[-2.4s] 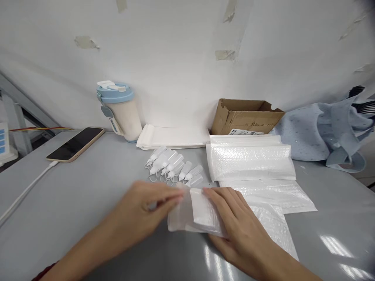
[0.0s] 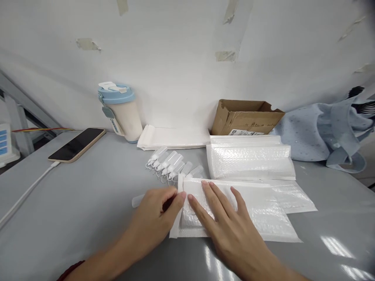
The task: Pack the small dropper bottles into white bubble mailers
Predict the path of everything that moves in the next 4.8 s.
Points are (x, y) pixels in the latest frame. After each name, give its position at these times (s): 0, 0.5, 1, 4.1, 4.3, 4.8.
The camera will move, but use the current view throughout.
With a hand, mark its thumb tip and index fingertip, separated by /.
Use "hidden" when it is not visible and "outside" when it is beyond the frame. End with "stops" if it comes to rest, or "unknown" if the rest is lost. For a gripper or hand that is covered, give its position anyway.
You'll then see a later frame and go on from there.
white bubble mailer: (236, 209) (248, 208) (252, 212) (273, 192) stops
left hand: (186, 192)/(167, 209) (188, 216)/(208, 198) (194, 219)/(208, 211) (210, 166)/(204, 180) (188, 145)/(184, 146) (185, 143)/(184, 138)
right hand: (213, 216)/(192, 195) (220, 213)/(204, 196) (231, 241)/(207, 222) (315, 147)/(330, 143) (316, 147)/(339, 143) (309, 147)/(327, 143)

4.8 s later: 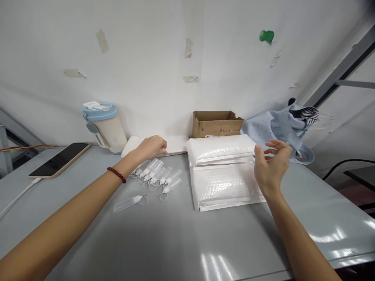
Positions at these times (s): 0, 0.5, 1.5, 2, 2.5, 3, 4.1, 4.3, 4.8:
white bubble mailer: (158, 144) (158, 144) (166, 185) (177, 195) (163, 205) (176, 209) (179, 208) stops
small clear dropper bottle: (127, 204) (127, 204) (127, 204) (127, 204) hidden hidden (164, 193) hidden hidden
left hand: (167, 151)/(167, 146) (169, 153)/(170, 147) (169, 194)/(184, 185) (171, 204)/(179, 191) (152, 192)/(154, 200) (156, 202)/(154, 204) (154, 188)/(156, 197) (137, 167)/(137, 166) (137, 168)/(136, 170)
right hand: (257, 146)/(269, 142) (251, 148)/(260, 144) (206, 183)/(204, 164) (196, 221)/(185, 181) (190, 233)/(179, 190) (189, 226)/(176, 198) (189, 221)/(180, 190) stops

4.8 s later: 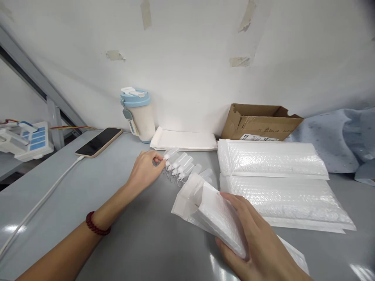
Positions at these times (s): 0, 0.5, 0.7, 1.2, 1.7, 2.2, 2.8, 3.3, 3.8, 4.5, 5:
white bubble mailer: (231, 225) (231, 225) (229, 229) (235, 240) (234, 257) (237, 233) (239, 242) (227, 233) (233, 239) (231, 237) (281, 242)
small clear dropper bottle: (172, 158) (171, 177) (185, 200) hidden hidden hidden hidden hidden hidden hidden hidden
small clear dropper bottle: (203, 184) (203, 184) (203, 184) (203, 184) (202, 185) (181, 174) hidden hidden hidden hidden hidden
left hand: (166, 160)/(163, 162) (157, 172)/(154, 177) (181, 200)/(180, 205) (184, 221)/(183, 244) (190, 196)/(189, 198) (160, 180)/(160, 183) (192, 233)/(183, 245) (186, 197)/(170, 205) (188, 200)/(172, 213) (174, 206)/(193, 209) (203, 206)/(197, 219)
right hand: (227, 235)/(218, 196) (226, 234)/(218, 196) (223, 239)/(213, 199) (228, 252)/(211, 206) (208, 280)/(199, 230) (228, 246)/(213, 203) (223, 251)/(208, 210) (210, 252)/(207, 208) (210, 253)/(192, 229) (236, 256)/(208, 217) (311, 165)/(279, 170)

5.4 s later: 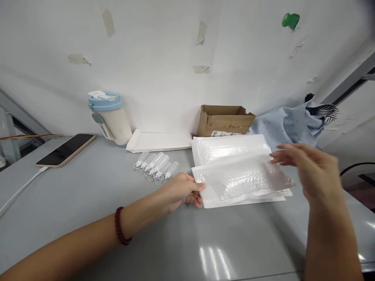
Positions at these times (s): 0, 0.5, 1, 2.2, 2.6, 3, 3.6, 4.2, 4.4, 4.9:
white bubble mailer: (241, 180) (242, 180) (245, 181) (249, 181) stops
white bubble mailer: (159, 140) (159, 140) (159, 140) (159, 140) (162, 139) (160, 123) (194, 223) (172, 229) (181, 228) (179, 226)
left hand: (209, 187)/(202, 194) (206, 160)/(196, 159) (204, 147)/(203, 149) (162, 145)/(158, 144) (163, 147)/(164, 142) (147, 130)/(147, 135) (148, 211)/(164, 189) (152, 207)/(163, 202) (156, 207)/(160, 204) (160, 212)/(152, 215)
right hand: (285, 147)/(277, 150) (237, 170)/(234, 167) (235, 173)/(231, 165) (223, 173)/(218, 176) (223, 173)/(220, 176) (230, 168)/(226, 166) (198, 216)/(185, 190) (173, 264)/(172, 190) (164, 254)/(164, 194) (175, 245)/(163, 192)

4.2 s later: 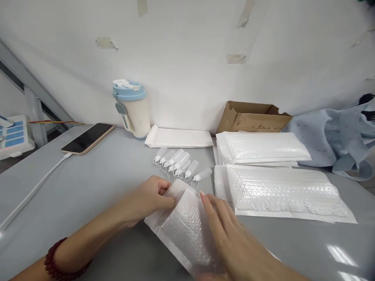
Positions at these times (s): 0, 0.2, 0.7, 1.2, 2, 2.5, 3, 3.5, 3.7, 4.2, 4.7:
white bubble mailer: (202, 238) (210, 236) (209, 235) (194, 222) (197, 223) (194, 225) (195, 227) (194, 226) (192, 233) (192, 235) (185, 256)
small clear dropper bottle: (176, 158) (176, 158) (176, 158) (176, 158) (172, 166) hidden hidden hidden hidden hidden hidden
small clear dropper bottle: (182, 161) (182, 161) (182, 161) (182, 161) (182, 161) (182, 161) (176, 159) (164, 191) hidden hidden hidden
left hand: (175, 208)/(185, 204) (179, 208)/(182, 205) (183, 215)/(175, 216) (174, 183)/(169, 191) (153, 161)/(151, 169) (171, 179)/(173, 181) (167, 169)/(164, 172) (152, 181)/(144, 188) (172, 206)/(168, 220) (177, 202)/(174, 217) (189, 183)/(191, 187)
right hand: (197, 273)/(199, 193) (183, 258)/(189, 196) (197, 251)/(189, 195) (200, 243)/(192, 198) (198, 243)/(194, 200) (197, 244)/(192, 200) (197, 247)/(192, 200) (197, 247)/(192, 200) (198, 250)/(190, 201) (201, 257)/(187, 207) (198, 274)/(177, 226)

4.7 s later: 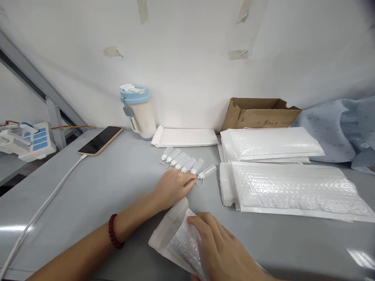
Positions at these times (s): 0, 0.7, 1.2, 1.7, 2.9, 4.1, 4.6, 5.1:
white bubble mailer: (192, 248) (199, 215) (201, 214) (200, 213) (215, 228) (357, 178) (353, 173) (353, 174)
small clear dropper bottle: (207, 172) (176, 186) hidden hidden hidden hidden hidden hidden
left hand: (195, 181)/(197, 185) (164, 176)/(165, 184) (181, 198)/(179, 217) (184, 196)/(188, 215) (181, 202)/(185, 210) (227, 169)/(219, 179) (245, 163)/(241, 173) (193, 139)/(191, 137)
right hand: (206, 267)/(184, 221) (208, 233)/(195, 193) (207, 231)/(195, 192) (204, 230)/(196, 189) (190, 244)/(182, 212) unknown

